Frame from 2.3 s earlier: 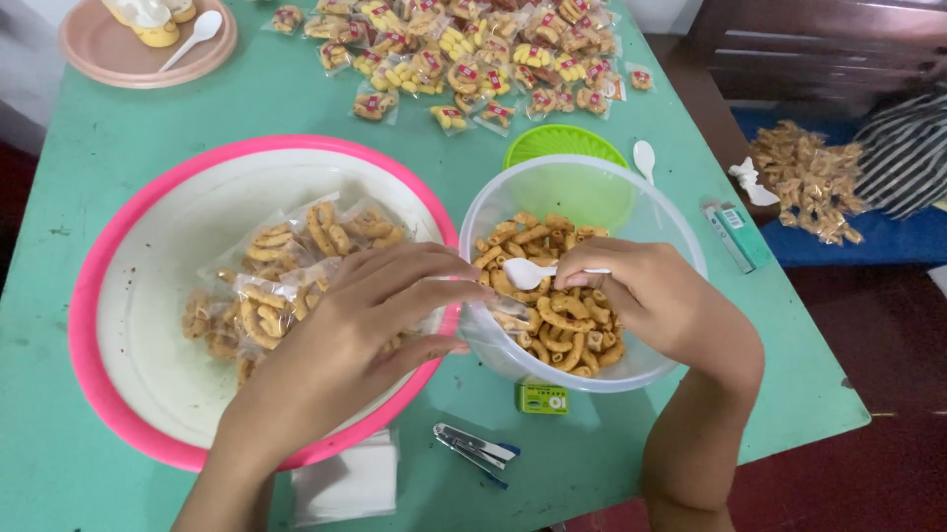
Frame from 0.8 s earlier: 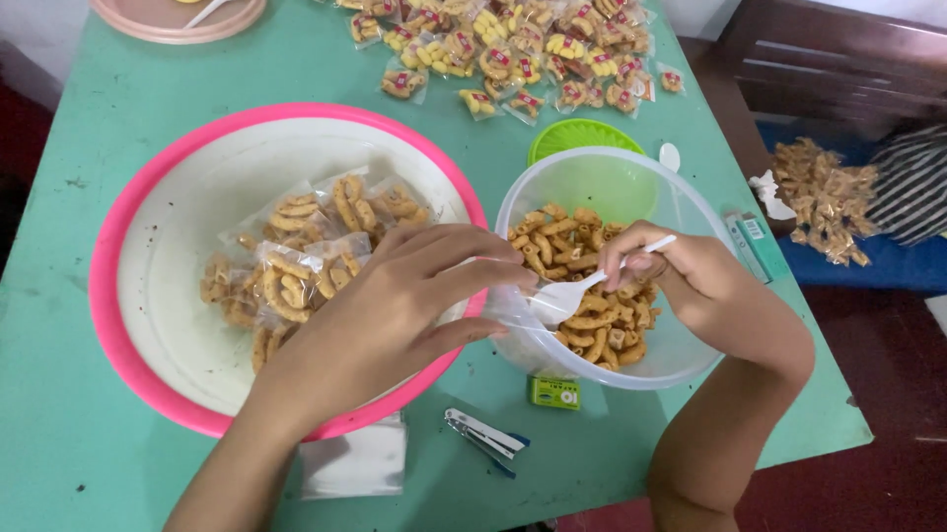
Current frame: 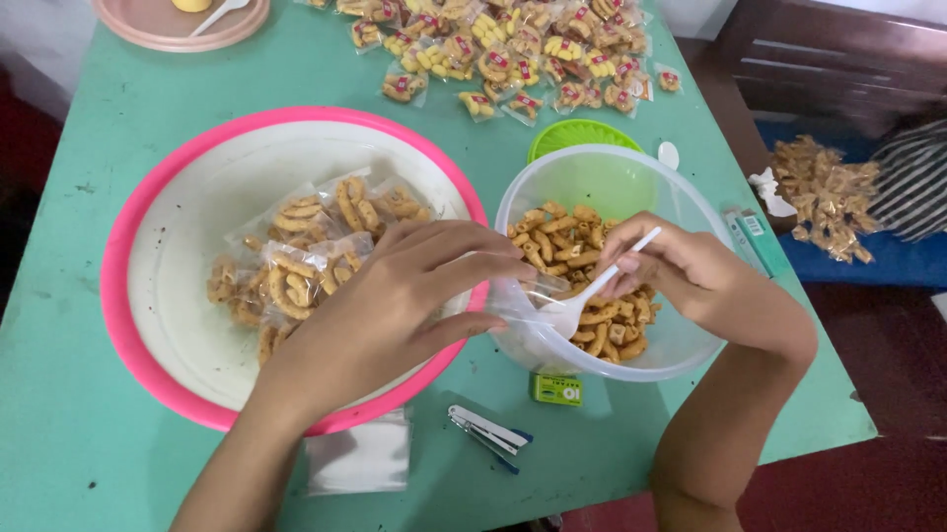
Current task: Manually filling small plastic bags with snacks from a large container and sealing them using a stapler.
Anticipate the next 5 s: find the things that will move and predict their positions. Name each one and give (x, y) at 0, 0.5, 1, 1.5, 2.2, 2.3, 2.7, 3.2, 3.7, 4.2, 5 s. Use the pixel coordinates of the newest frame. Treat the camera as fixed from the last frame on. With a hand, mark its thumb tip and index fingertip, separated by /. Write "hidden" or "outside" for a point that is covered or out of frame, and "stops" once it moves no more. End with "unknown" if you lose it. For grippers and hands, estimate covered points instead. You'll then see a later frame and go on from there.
white plastic spoon: (590, 291) (602, 302) (581, 290) (590, 272) (598, 265) (600, 263) (599, 260) (601, 253) (614, 240) (640, 240) (618, 241)
small clear plastic bag: (518, 300) (518, 300) (517, 298) (516, 296) (508, 291) (510, 290) (508, 288) (507, 287) (506, 284) (495, 276) (503, 283)
long curved orange snack piece: hidden hidden hidden hidden (552, 315) (554, 315) (553, 312) (550, 300) (564, 275) (586, 285) (562, 287)
left hand: (502, 330)/(528, 278) (502, 328)/(523, 279) (498, 328)/(524, 276) (496, 327)/(526, 271) (495, 324)/(520, 264) (494, 320)/(521, 263) (491, 320)/(520, 258) (490, 319)/(519, 258) (484, 315)/(511, 252) (478, 309)/(504, 245) (483, 313)/(511, 251)
right hand: (623, 258)/(596, 265) (633, 260)/(611, 280) (624, 261)/(595, 265) (632, 238)/(633, 221) (648, 223)/(640, 218) (647, 223)/(641, 218) (632, 240)/(639, 216) (636, 235)/(643, 201) (654, 218)/(667, 178) (676, 221)/(691, 167) (650, 220)/(665, 160)

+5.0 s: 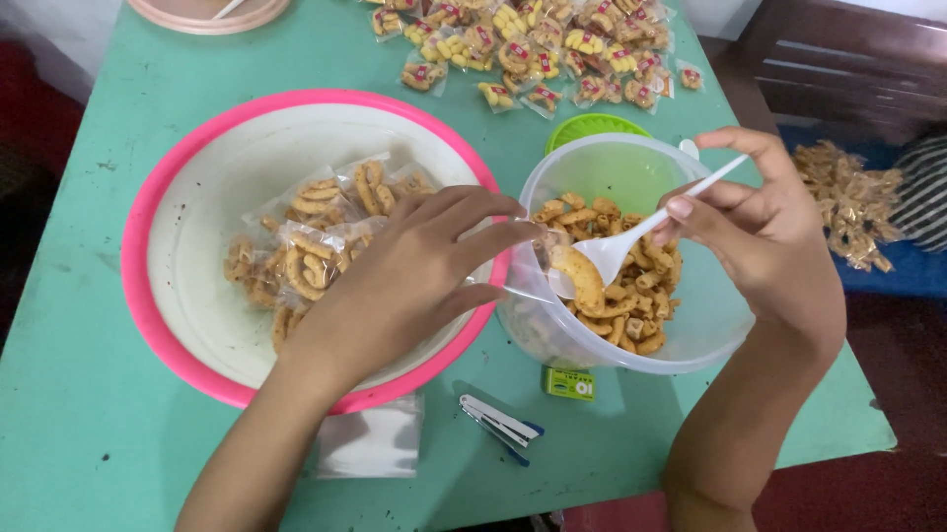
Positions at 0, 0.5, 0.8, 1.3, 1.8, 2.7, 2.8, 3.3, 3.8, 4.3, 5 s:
white plastic spoon: (642, 229) (630, 225) (618, 226) (619, 222) (636, 227) (660, 210) (671, 212) (663, 235) (651, 271) (643, 275) (669, 213)
small clear plastic bag: (525, 266) (527, 269) (542, 268) (557, 260) (543, 251) (514, 260) (515, 257) (525, 271) (532, 277) (537, 283) (518, 252)
long curved orange snack piece: (583, 275) (574, 265) (582, 261) (552, 258) (519, 248) (513, 268) (514, 266) (520, 283) (505, 310) (509, 315) (517, 280)
left hand: (504, 297)/(536, 233) (508, 295)/(538, 235) (529, 300)/(559, 241) (539, 274)/(587, 254) (521, 273)/(558, 253) (503, 240)/(559, 195) (502, 241)/(552, 191) (511, 251)/(573, 209) (514, 260)/(581, 211) (518, 275)/(578, 212) (531, 299)/(555, 193)
right hand: (677, 207)/(695, 147) (672, 199)/(700, 154) (657, 209)/(708, 188) (646, 212)/(712, 203) (668, 206)/(756, 215) (732, 184)/(845, 190) (726, 190)/(867, 175) (716, 224)/(795, 228) (697, 252)/(751, 266) (683, 248)/(737, 257) (739, 214)/(806, 213)

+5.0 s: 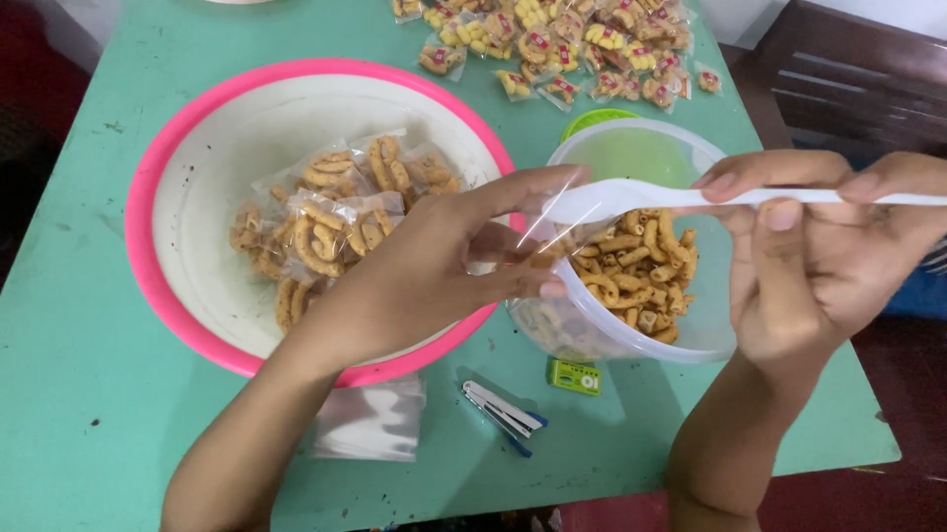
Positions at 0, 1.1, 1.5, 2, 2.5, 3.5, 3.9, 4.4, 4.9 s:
white plastic spoon: (703, 197) (752, 186) (757, 162) (651, 210) (618, 233) (629, 233) (708, 207) (646, 234) (697, 239)
small clear plastic bag: (542, 231) (563, 205) (554, 191) (555, 186) (556, 198) (561, 204) stops
long curved orange snack piece: (539, 260) (530, 227) (527, 206) (528, 204) (527, 211) (533, 216) stops
left hand: (553, 280)/(584, 172) (555, 237)/(574, 189) (547, 208)/(562, 153) (548, 220)/(555, 137) (547, 230)/(561, 154) (551, 228)/(565, 163) (553, 231)/(568, 169) stops
right hand: (778, 199)/(852, 198) (905, 213)/(890, 213) (853, 160)/(907, 157) (680, 197)/(691, 197) (637, 233)/(639, 238) (665, 241)/(634, 242) (754, 230)/(703, 207) (688, 237)/(650, 241) (760, 202)/(756, 188)

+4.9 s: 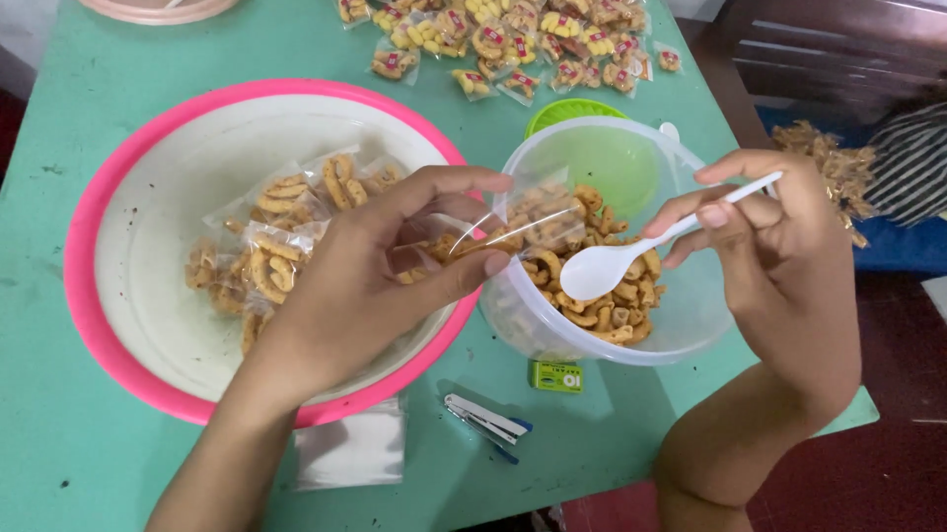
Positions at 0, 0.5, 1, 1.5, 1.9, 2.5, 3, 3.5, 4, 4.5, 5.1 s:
white plastic spoon: (651, 242) (652, 292) (614, 246) (606, 261) (584, 257) (576, 235) (645, 188) (672, 209) (604, 241) (612, 239) (600, 245)
small clear plastic bag: (511, 226) (511, 227) (514, 231) (522, 281) (525, 291) (536, 290) (538, 284) stops
long curved orange snack piece: (482, 244) (479, 243) (485, 248) (508, 295) (514, 303) stops
left hand: (499, 260)/(512, 193) (498, 259)/(506, 184) (499, 260)/(514, 190) (533, 311)/(555, 272) (538, 311)/(553, 278) (539, 311)/(553, 279) (533, 310)/(551, 284) (536, 309)/(552, 275) stops
right hand: (709, 202)/(704, 187) (673, 256)/(649, 272) (636, 231)/(620, 233) (641, 232)/(641, 227) (600, 240)/(599, 242) (610, 217)/(622, 220) (683, 173)/(681, 175) (719, 168)/(728, 145) (619, 230)/(603, 205) (629, 240)/(601, 220) (630, 253)/(596, 256)

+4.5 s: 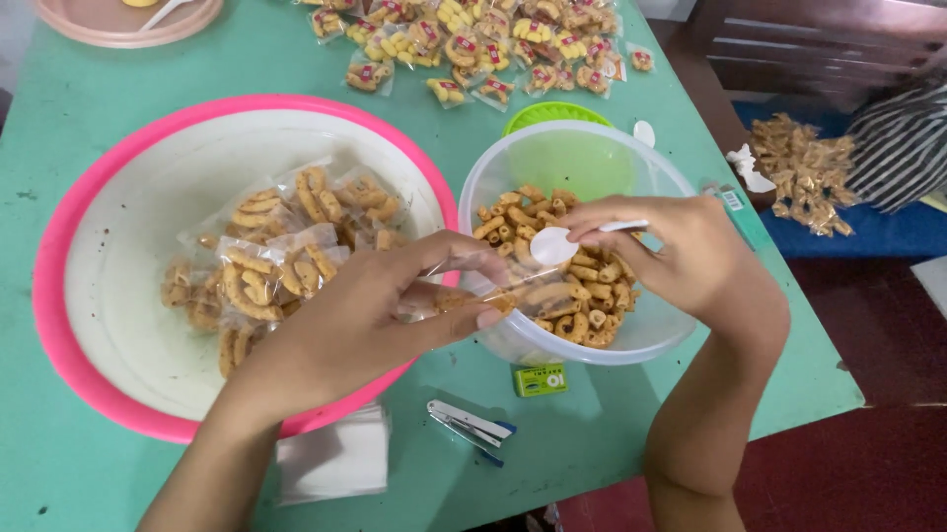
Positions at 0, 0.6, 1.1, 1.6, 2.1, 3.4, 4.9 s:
white plastic spoon: (577, 238) (564, 245) (570, 253) (567, 256) (562, 260) (566, 244) (628, 226)
small clear plastic bag: (500, 288) (497, 283) (493, 283) (488, 266) (480, 261) (471, 253) (451, 292)
long curved orange snack piece: (479, 301) (478, 301) (475, 298) (469, 284) (465, 281) (458, 274) (458, 302)
left hand: (493, 308)/(515, 280) (498, 309)/(515, 276) (492, 307)/(515, 271) (480, 296)/(503, 250) (478, 293)/(497, 252) (468, 283)/(490, 245) (445, 316)/(476, 254)
right hand: (593, 239)/(565, 220) (595, 251)/(560, 255) (576, 243)/(590, 239) (576, 254)/(579, 258) (562, 264)/(574, 262) (586, 233)/(588, 203) (672, 212)/(702, 176)

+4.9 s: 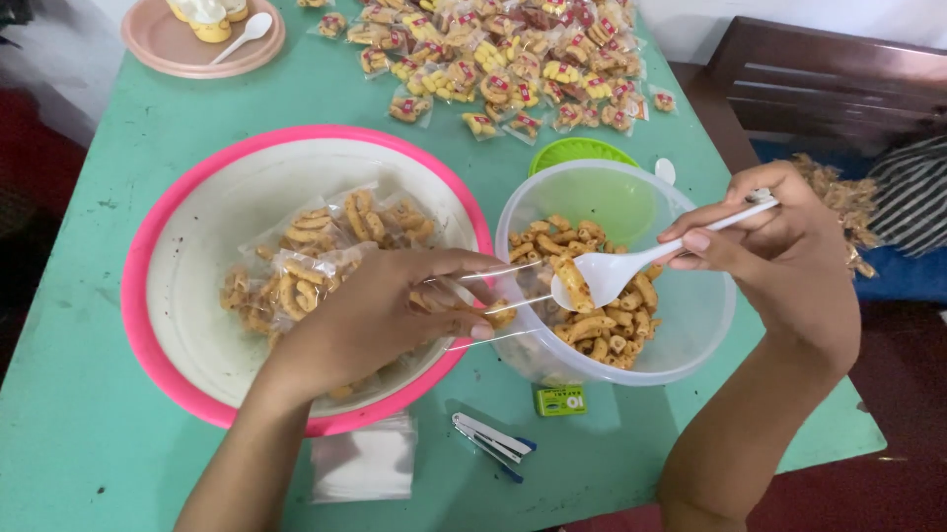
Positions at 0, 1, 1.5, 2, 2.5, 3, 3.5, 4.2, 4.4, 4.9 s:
white plastic spoon: (651, 254) (653, 229) (624, 242) (588, 257) (577, 251) (620, 252) (614, 247) (569, 268) (576, 260) (585, 270)
small clear plastic bag: (493, 304) (496, 288) (488, 283) (493, 271) (489, 274) (483, 268) (477, 268) (462, 274) stops
long curved orange snack piece: (499, 313) (499, 299) (496, 289) (482, 292) (471, 296) (467, 291) (467, 288) (466, 293) (469, 294) (475, 304)
short curved orange snack piece: (573, 284) (561, 235) (526, 236) (509, 243) (496, 244) (490, 238) (488, 242) (453, 263) stops
left hand: (487, 325)/(515, 272) (496, 313)/(507, 263) (496, 308)/(499, 262) (495, 278)/(493, 260) (487, 266)/(494, 258) (481, 261)/(486, 253) (482, 269)/(487, 254) (483, 271)/(497, 261) (489, 271)/(500, 258) (494, 304)/(508, 249)
right hand: (692, 244)/(721, 212) (702, 221)/(749, 207) (662, 240)/(732, 236) (621, 276)/(678, 291) (648, 274)/(690, 325) (704, 278)/(732, 317) (701, 262)/(743, 308) (639, 278)/(672, 297) (659, 268)/(701, 292) (650, 259)/(679, 277)

